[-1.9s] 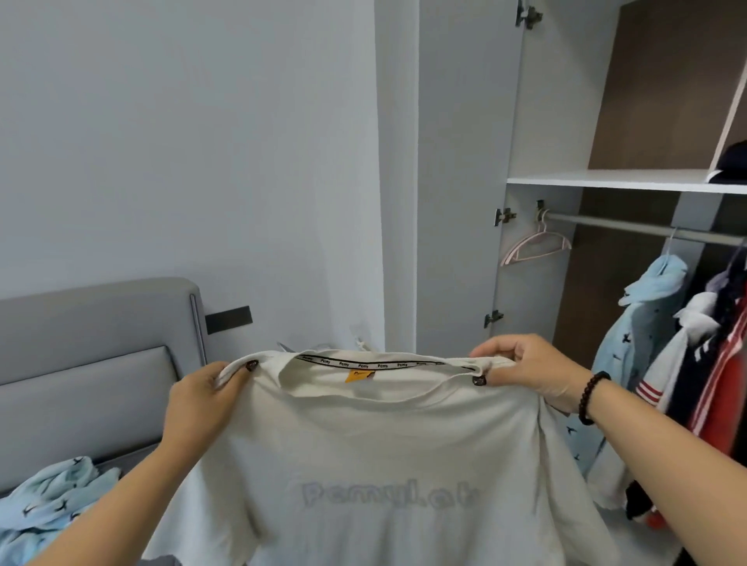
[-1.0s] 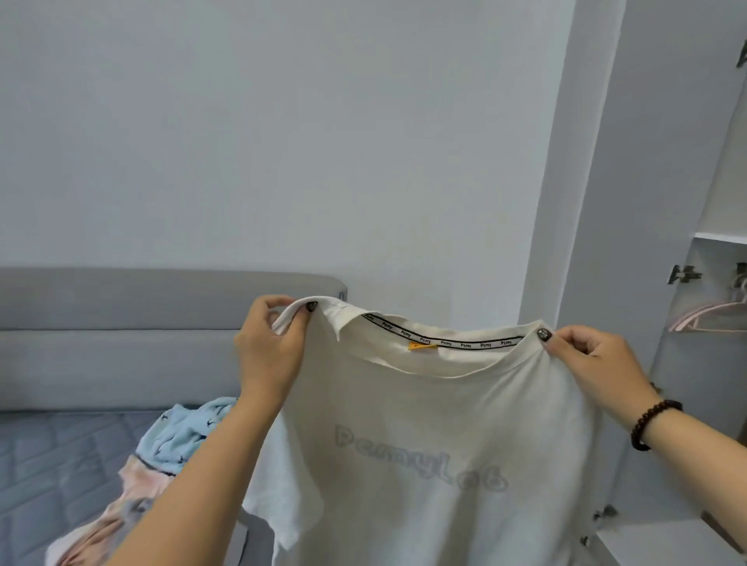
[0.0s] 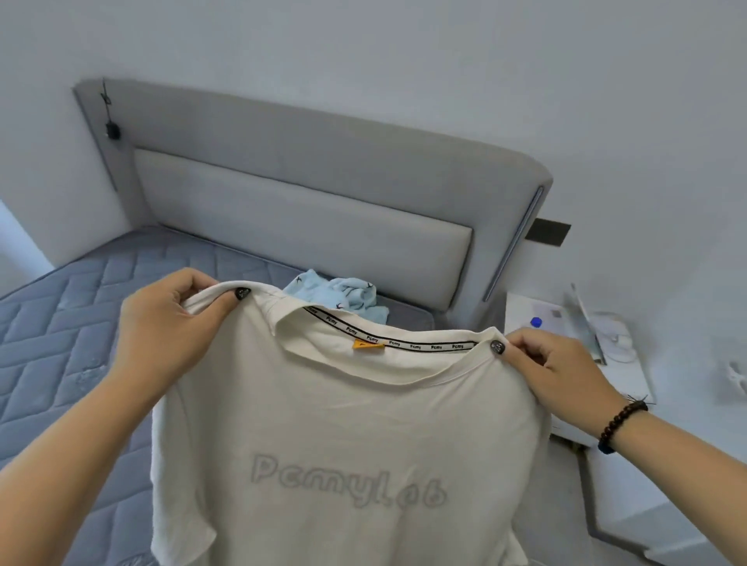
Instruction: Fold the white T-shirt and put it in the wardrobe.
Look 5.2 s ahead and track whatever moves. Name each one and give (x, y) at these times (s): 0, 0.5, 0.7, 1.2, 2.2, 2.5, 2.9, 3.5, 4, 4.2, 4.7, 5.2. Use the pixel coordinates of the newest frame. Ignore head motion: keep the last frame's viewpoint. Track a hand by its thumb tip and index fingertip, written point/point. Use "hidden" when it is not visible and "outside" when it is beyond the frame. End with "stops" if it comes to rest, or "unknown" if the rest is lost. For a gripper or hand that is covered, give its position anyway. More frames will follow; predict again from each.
white T-shirt: (350, 484) (340, 377) (340, 390) (329, 418) (324, 462) (301, 489) (292, 485) (260, 498) (225, 538) outside outside (246, 528)
left hand: (236, 293)/(226, 301) (288, 265)/(278, 262) (311, 333)/(296, 314) (313, 464)/(303, 448) (304, 504)/(299, 469) outside/(274, 557) outside outside outside outside outside (277, 533)/(282, 493)
right hand: (494, 348)/(500, 369) (401, 282)/(403, 291) (382, 328)/(385, 314) (340, 433)/(351, 412) outside/(321, 564) outside outside outside outside outside outside outside

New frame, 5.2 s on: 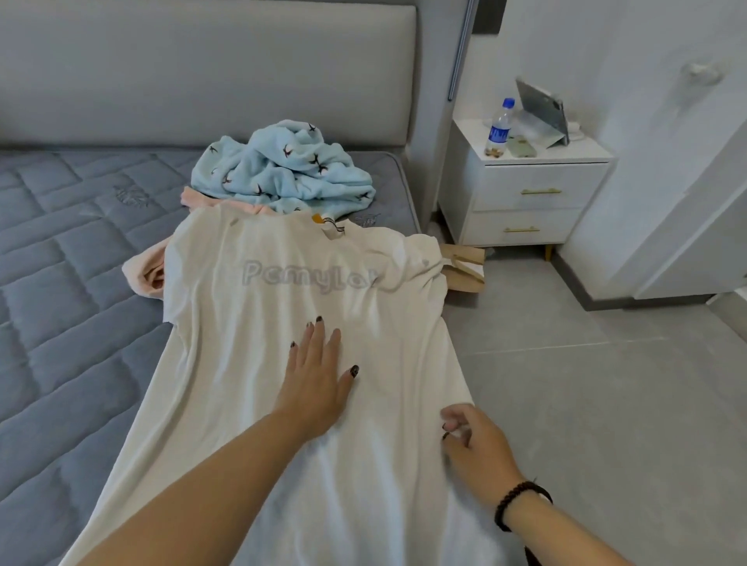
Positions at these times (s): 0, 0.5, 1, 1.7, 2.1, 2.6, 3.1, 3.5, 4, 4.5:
white T-shirt: (303, 379) (303, 341) (310, 342) (316, 332) (307, 340) (305, 354) (317, 347) (309, 337) (312, 337) (323, 332)
left hand: (352, 363)/(332, 324) (366, 332)/(347, 302) (367, 331)/(348, 301) (367, 331)/(347, 301) (367, 330)/(349, 299) (215, 347)/(208, 315) (159, 334)/(163, 334) (153, 266)/(182, 270) (205, 269)/(213, 242) (241, 277)/(243, 273)
right hand: (452, 436)/(439, 418) (445, 282)/(442, 286) (491, 309)/(490, 306) (400, 276)/(390, 245) (374, 305)/(373, 279) (369, 307)/(371, 284) (245, 355)/(258, 322) (245, 360)/(258, 330) stops

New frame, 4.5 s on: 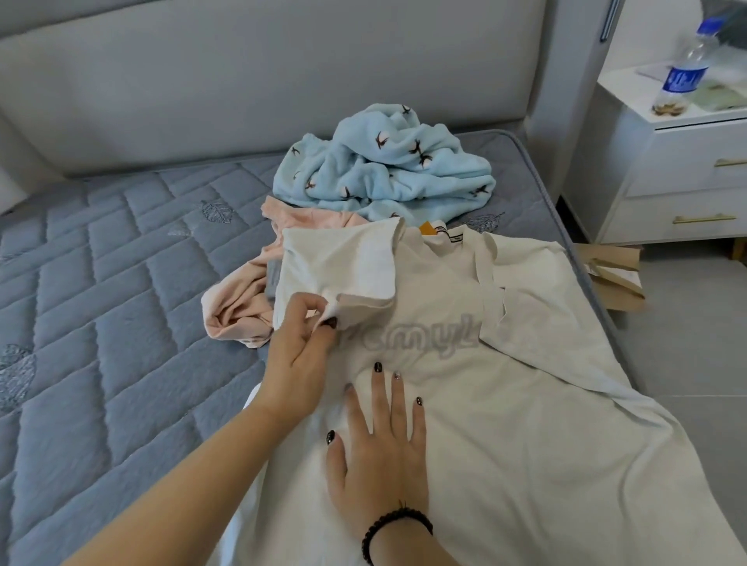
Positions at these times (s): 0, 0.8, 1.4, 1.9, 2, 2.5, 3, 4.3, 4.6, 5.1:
white T-shirt: (449, 408) (450, 392) (443, 387) (458, 378) (458, 391) outside outside outside outside outside
left hand: (331, 328)/(335, 323) (360, 295)/(347, 274) (371, 256)/(352, 232) (389, 247)/(365, 241) (395, 245)/(369, 240) outside/(321, 523) outside outside outside (712, 480)/(654, 450)
right hand: (341, 444)/(351, 398) (502, 242)/(495, 220) (505, 261)/(491, 239) (528, 271)/(548, 277) (539, 270)/(578, 270) (643, 558)/(638, 520) outside outside outside outside

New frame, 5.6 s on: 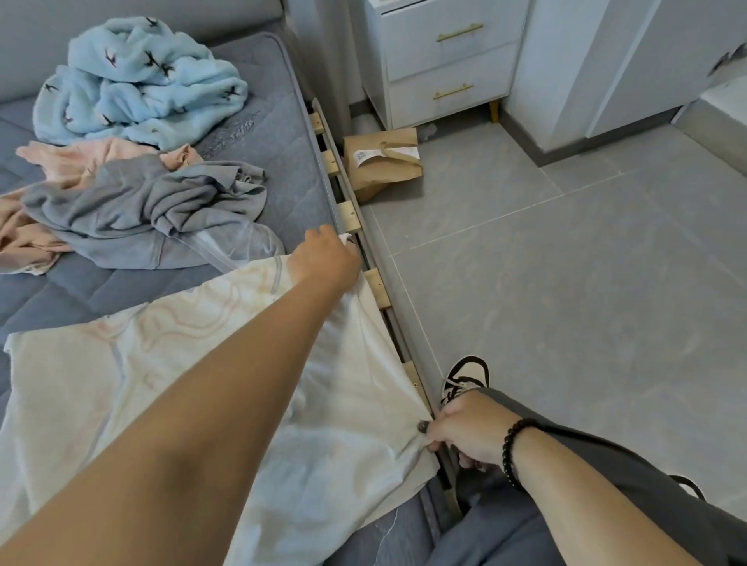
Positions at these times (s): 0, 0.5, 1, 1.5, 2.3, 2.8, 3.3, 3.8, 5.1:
white T-shirt: (298, 408) (193, 397) (205, 456) (65, 444) (63, 484) (87, 482) (134, 517) outside (106, 440)
left hand: (347, 237)/(327, 239) (350, 286)/(332, 269) (296, 286)/(289, 282) (31, 344)/(43, 322) outside (7, 528)/(16, 521) outside outside (8, 513)/outside
right hand: (424, 437)/(431, 445) (379, 403)/(392, 390) (345, 435)/(341, 423) outside (134, 519)/(164, 463) (193, 483)/(190, 466) (271, 517)/(278, 483) (231, 557)/outside (217, 386)/(220, 390)

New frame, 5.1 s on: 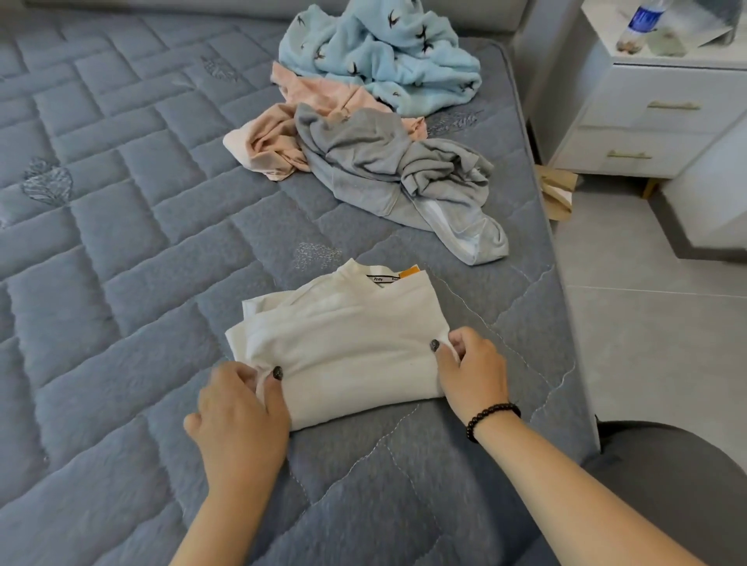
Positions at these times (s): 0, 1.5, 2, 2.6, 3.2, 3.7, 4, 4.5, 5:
white T-shirt: (348, 350) (474, 416) outside outside outside hidden hidden hidden hidden
left hand: (266, 376)/(252, 377) (398, 435)/(409, 412) outside outside outside unknown
right hand: (442, 344)/(443, 348) (573, 398)/(540, 384) outside outside unknown

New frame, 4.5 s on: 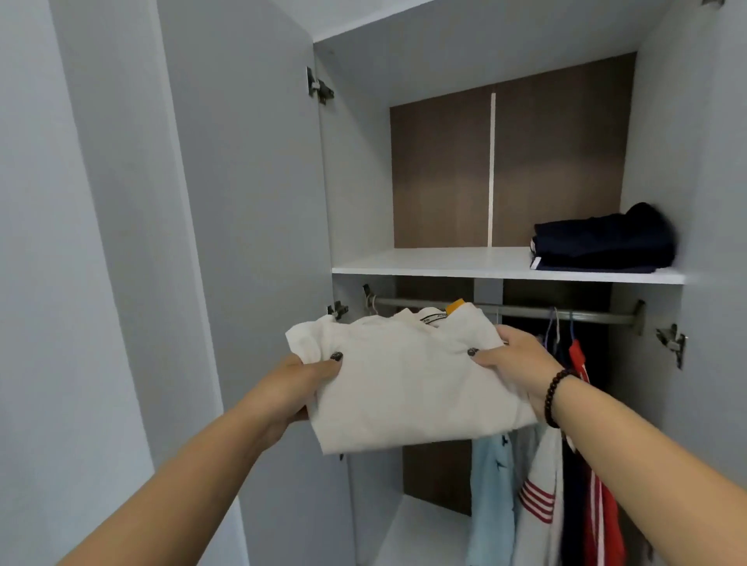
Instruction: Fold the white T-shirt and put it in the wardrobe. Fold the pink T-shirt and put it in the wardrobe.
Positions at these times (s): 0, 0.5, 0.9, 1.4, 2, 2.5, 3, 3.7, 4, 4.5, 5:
white T-shirt: (409, 379) (395, 278) (373, 233) (361, 256) (363, 252) (367, 253) (367, 253) (367, 253) hidden hidden hidden
left hand: (342, 359)/(344, 356) (350, 286)/(355, 279) (357, 246)/(353, 236) (362, 258)/(353, 253) (348, 251)/(340, 249) (310, 257)/(305, 260) (244, 383)/(233, 373) outside outside unknown
right hand: (468, 356)/(467, 340) (425, 250)/(425, 247) (390, 207)/(391, 199) (365, 250)/(373, 255) (370, 249)/(371, 254) (330, 281)/(332, 260) (288, 391)/(291, 363) outside outside unknown

